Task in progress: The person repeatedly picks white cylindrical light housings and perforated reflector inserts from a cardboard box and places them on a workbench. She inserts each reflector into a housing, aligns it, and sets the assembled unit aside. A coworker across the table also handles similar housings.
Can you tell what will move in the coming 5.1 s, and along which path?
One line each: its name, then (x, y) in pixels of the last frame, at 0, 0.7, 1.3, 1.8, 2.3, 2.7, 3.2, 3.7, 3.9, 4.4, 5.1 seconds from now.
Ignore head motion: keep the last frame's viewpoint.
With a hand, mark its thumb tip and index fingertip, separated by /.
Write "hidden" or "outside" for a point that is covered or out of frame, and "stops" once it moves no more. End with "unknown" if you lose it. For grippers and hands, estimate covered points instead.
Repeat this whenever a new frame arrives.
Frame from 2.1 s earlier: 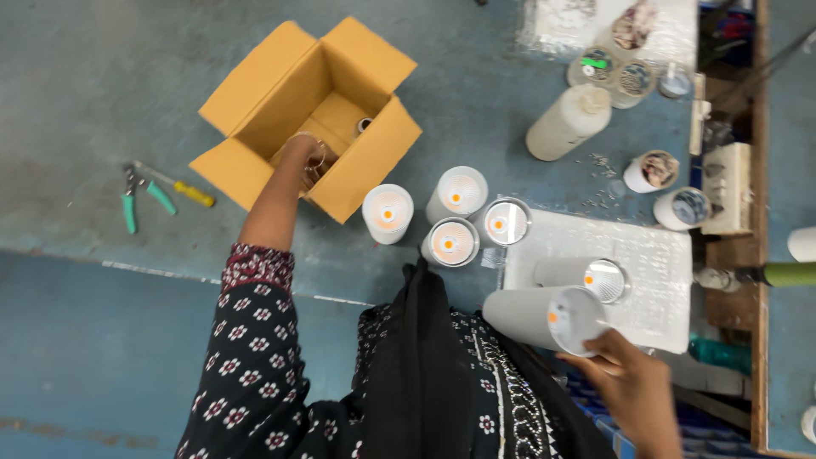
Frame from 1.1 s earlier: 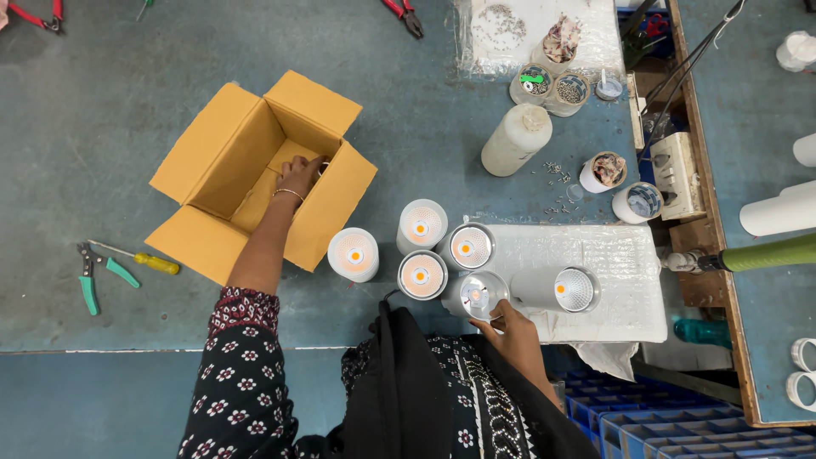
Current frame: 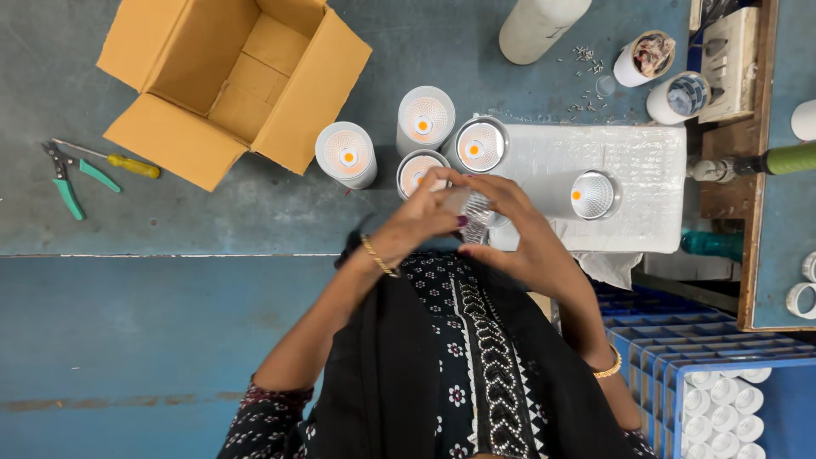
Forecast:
white cylindrical light housing: (473, 217) (482, 205) (479, 200) (484, 199) (483, 197) (484, 198) (485, 198) (487, 200) (488, 199) (478, 203) (482, 205)
perforated silver reflector insert: (469, 212) (491, 204) (485, 198) (488, 198) (487, 197) (488, 198) (491, 197) (493, 200) (494, 199) (482, 201) (489, 202)
left hand: (456, 216)/(460, 179) (464, 222)/(457, 222) (466, 205)/(466, 231) (467, 199)/(465, 227) (469, 200)/(467, 229) (471, 203)/(466, 231) (471, 205)/(466, 232) (473, 207)/(467, 232) (473, 200)/(467, 227) (455, 214)/(444, 224) (540, 234)/(520, 242)
right hand: (464, 258)/(471, 176) (486, 222)/(483, 192) (481, 221)/(486, 181) (495, 219)/(479, 193) (487, 221)/(492, 179) (490, 222)/(488, 184) (486, 221)/(501, 187) (494, 224)/(503, 194) (492, 222)/(507, 203) (489, 210)/(494, 183) (807, 257)/outside

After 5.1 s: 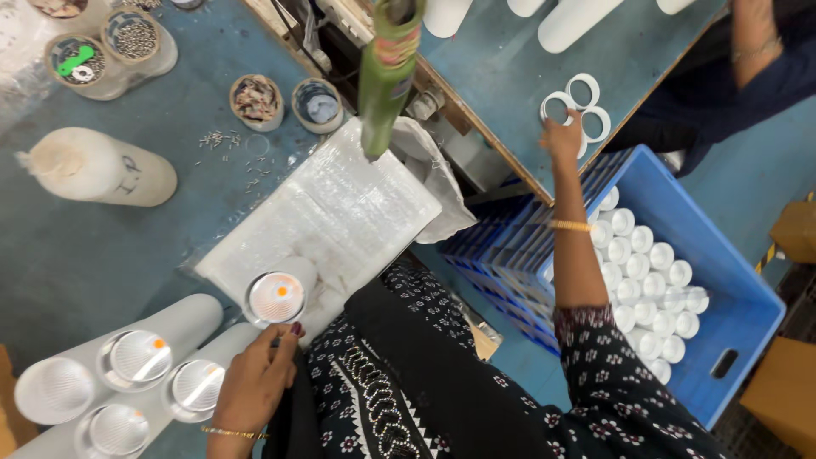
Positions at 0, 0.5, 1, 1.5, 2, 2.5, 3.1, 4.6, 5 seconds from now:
white cylindrical light housing: (122, 426) (122, 426) (122, 426) (122, 426) (122, 426) (122, 426) (161, 389) (156, 408) (153, 408)
bunch of white plastic rings: (576, 112) (575, 113) (563, 128) (508, 172) (338, 188) (318, 190) stops
white plastic ring: hidden hidden hidden hidden (364, 194) (373, 193) (190, 342) (143, 415) (150, 408)
left hand: (294, 334)/(296, 342) (312, 316)/(310, 322) (260, 335)/(234, 334) (203, 398)/(170, 366) outside/(123, 425) (178, 448)/(114, 421) (221, 371)/(149, 361) (219, 383)/(134, 383) (217, 384)/(133, 382)
right hand: (538, 111)/(561, 96) (559, 110)/(576, 96) (552, 126)/(558, 112) (515, 178)/(515, 153) (360, 207)/(351, 185) (380, 219)/(359, 172) (233, 371)/(162, 323) (195, 412)/(98, 425) (181, 419)/(117, 398)

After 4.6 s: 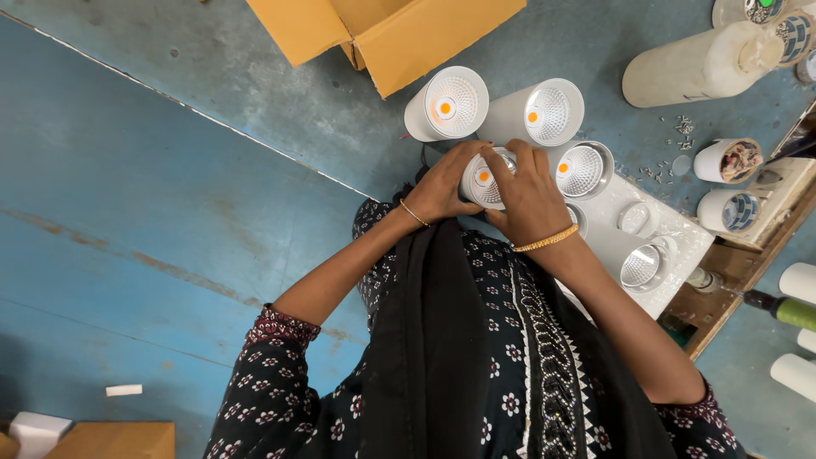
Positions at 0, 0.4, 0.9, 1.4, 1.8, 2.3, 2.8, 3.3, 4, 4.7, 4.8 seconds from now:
white cylindrical light housing: (486, 180) (484, 176) (481, 171) (474, 167) (470, 166) (466, 165) (467, 161) (468, 158) (472, 153) (489, 152) (493, 154)
white plastic ring: (491, 177) (488, 175) (486, 171) (478, 167) (472, 165) (468, 164) (469, 161) (470, 157) (474, 152) (491, 148) (496, 151)
left hand: (483, 209)/(486, 144) (479, 206)/(485, 141) (477, 200)/(479, 136) (469, 191)/(472, 136) (464, 193)/(468, 134) (465, 191)/(466, 132) (463, 191)/(464, 127) (462, 195)/(467, 132) (472, 183)/(474, 119) (490, 181)/(489, 116) (492, 181)/(491, 117)
right hand: (490, 215)/(486, 147) (476, 202)/(497, 147) (480, 206)/(480, 142) (459, 197)/(484, 139) (452, 190)/(474, 133) (448, 189)/(477, 132) (464, 191)/(454, 139) (442, 169)/(491, 129) (453, 150)/(491, 116) (472, 145)/(517, 116) (484, 174)/(501, 115)

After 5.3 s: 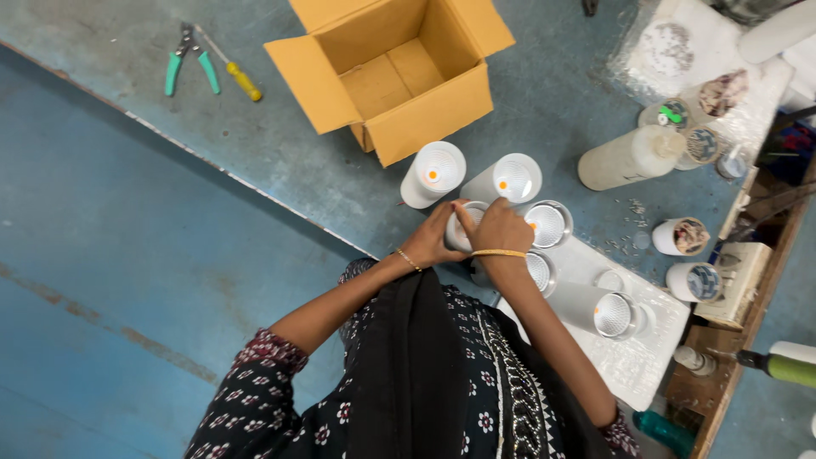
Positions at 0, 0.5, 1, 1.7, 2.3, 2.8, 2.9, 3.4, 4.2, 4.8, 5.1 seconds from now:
white cylindrical light housing: (465, 227) (460, 228) (464, 233) (461, 239) (437, 251) (443, 249) stops
white plastic ring: (468, 226) (464, 227) (465, 232) (463, 238) (438, 250) (444, 248) stops
left hand: (468, 257)/(467, 202) (458, 255)/(458, 199) (454, 222)/(457, 195) (451, 213)/(465, 213) (446, 226)/(451, 226) (447, 221)/(454, 227) (461, 228)/(456, 230) (454, 224)/(455, 229) (467, 245)/(452, 230) (466, 240)/(449, 223) (448, 215)/(451, 221)
right hand: (453, 213)/(496, 215) (461, 251)/(460, 201) (483, 225)/(476, 210) (476, 240)/(465, 211) (441, 277)/(450, 223) (454, 269)/(458, 233) (442, 274)/(455, 231) (445, 272)/(455, 234) (429, 280)/(451, 230) (430, 275)/(450, 228) (459, 257)/(454, 231)

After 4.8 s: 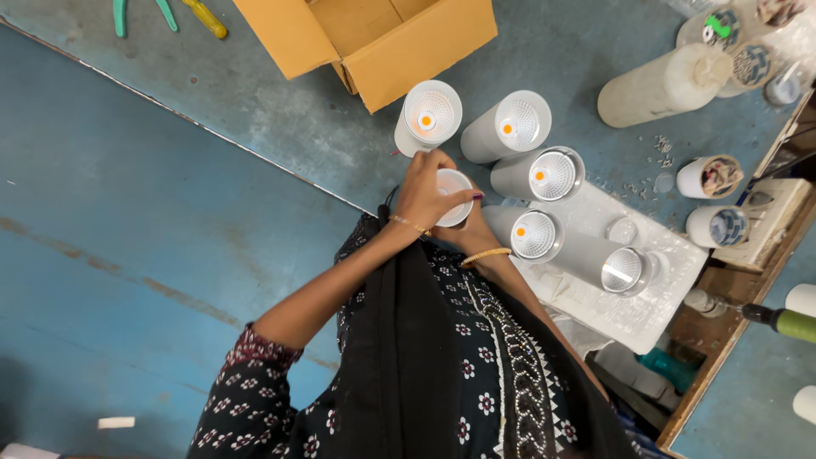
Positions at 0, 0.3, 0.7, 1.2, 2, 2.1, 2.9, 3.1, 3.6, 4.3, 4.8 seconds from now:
left hand: (470, 189)/(452, 171) (450, 162)/(454, 168) (456, 170)/(457, 166) (474, 188)/(452, 175) (448, 157)/(456, 167) (451, 157)/(457, 165) (464, 184)/(453, 176) (452, 173)/(457, 172) (455, 172)/(454, 173) (448, 165)/(454, 168) (443, 166)/(454, 170)
right hand: (432, 227)/(453, 176) (462, 207)/(458, 178) (452, 209)/(453, 178) (430, 222)/(455, 177) (460, 199)/(452, 172) (460, 200)/(454, 173) (432, 224)/(451, 179) (437, 217)/(452, 178) (422, 216)/(448, 172) (444, 212)/(452, 179) (451, 210)/(452, 181)

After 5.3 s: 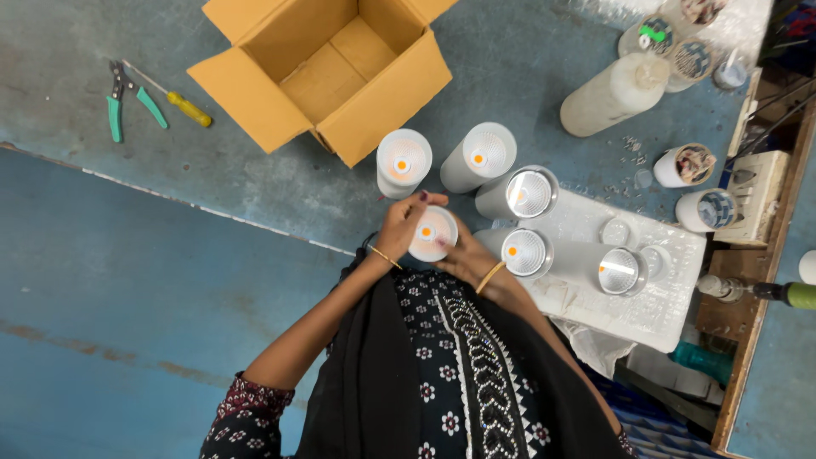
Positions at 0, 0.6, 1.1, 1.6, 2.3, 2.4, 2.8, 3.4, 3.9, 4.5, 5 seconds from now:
left hand: (433, 204)/(445, 203) (435, 206)/(441, 206) (441, 217)/(426, 203) (413, 217)/(410, 216) (424, 220)/(411, 218) (428, 231)/(411, 213) (418, 214)/(408, 223) (410, 223)/(406, 215) (406, 248)/(396, 215) (407, 239)/(398, 214) (406, 237)/(401, 211)
right hand: (436, 246)/(442, 215) (444, 241)/(442, 216) (440, 238)/(441, 215) (447, 241)/(446, 226) (439, 243)/(450, 223) (446, 232)/(456, 232) (445, 245)/(447, 215) (450, 238)/(449, 217) (446, 234)/(443, 229) (441, 230)/(441, 233) (438, 221)/(442, 235)

